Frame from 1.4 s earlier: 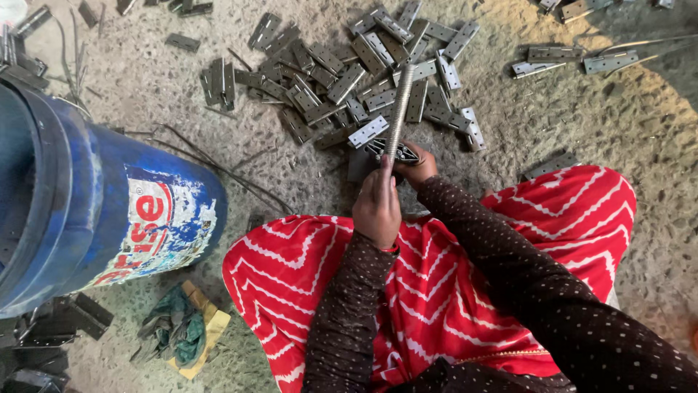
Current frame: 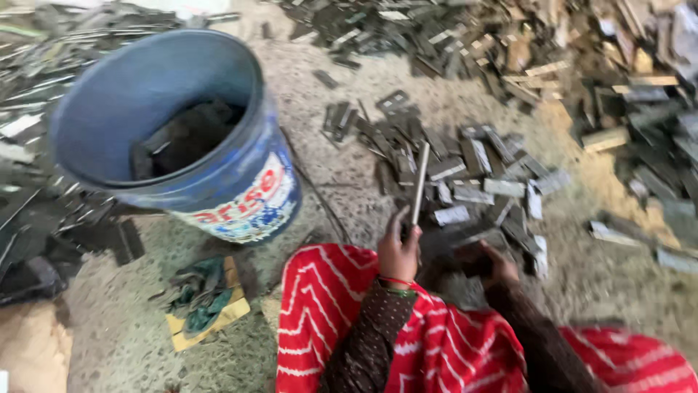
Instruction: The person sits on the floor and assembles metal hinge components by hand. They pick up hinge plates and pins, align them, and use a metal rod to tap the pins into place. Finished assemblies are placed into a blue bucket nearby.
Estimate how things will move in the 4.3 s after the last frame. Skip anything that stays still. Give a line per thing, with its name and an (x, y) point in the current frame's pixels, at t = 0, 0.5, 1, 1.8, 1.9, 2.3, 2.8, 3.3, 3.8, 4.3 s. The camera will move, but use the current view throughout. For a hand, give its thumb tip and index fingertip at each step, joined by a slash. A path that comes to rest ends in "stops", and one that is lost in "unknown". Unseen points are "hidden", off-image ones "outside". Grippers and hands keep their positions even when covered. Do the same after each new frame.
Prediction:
metal rod: (419, 191) (392, 204) (343, 186) (395, 184) (414, 184) (477, 227) (424, 208) (409, 189) (385, 204) (393, 211)
thick stack of metal hinges: (471, 247) (351, 38) hidden hidden hidden hidden hidden hidden hidden hidden
small stack of metal hinges: hidden (471, 230) (471, 230) (479, 238) (479, 240) (491, 244) (405, 116) hidden hidden hidden
shiny metal hinge: (452, 215) (452, 215) (452, 215) (452, 215) (452, 215) (452, 215) (452, 215) (452, 215) (452, 215) (464, 226)
left hand: (416, 228)/(407, 212) (407, 235)/(396, 222) (360, 210)/(344, 195) (400, 214)/(390, 196) (414, 222)/(405, 203) (464, 260)/(469, 236) (431, 230)/(421, 221) (418, 220)/(404, 216) (392, 220)/(379, 215) (446, 237)/(450, 220)
right hand: (483, 243)/(473, 249) (321, 98)/(325, 57) (445, 249)/(439, 226) (482, 241)/(493, 235) (483, 240)/(494, 237) (483, 242)/(494, 239) (448, 145)/(450, 113) (505, 216)/(506, 202) (553, 252)/(559, 242) (510, 243)/(506, 241)

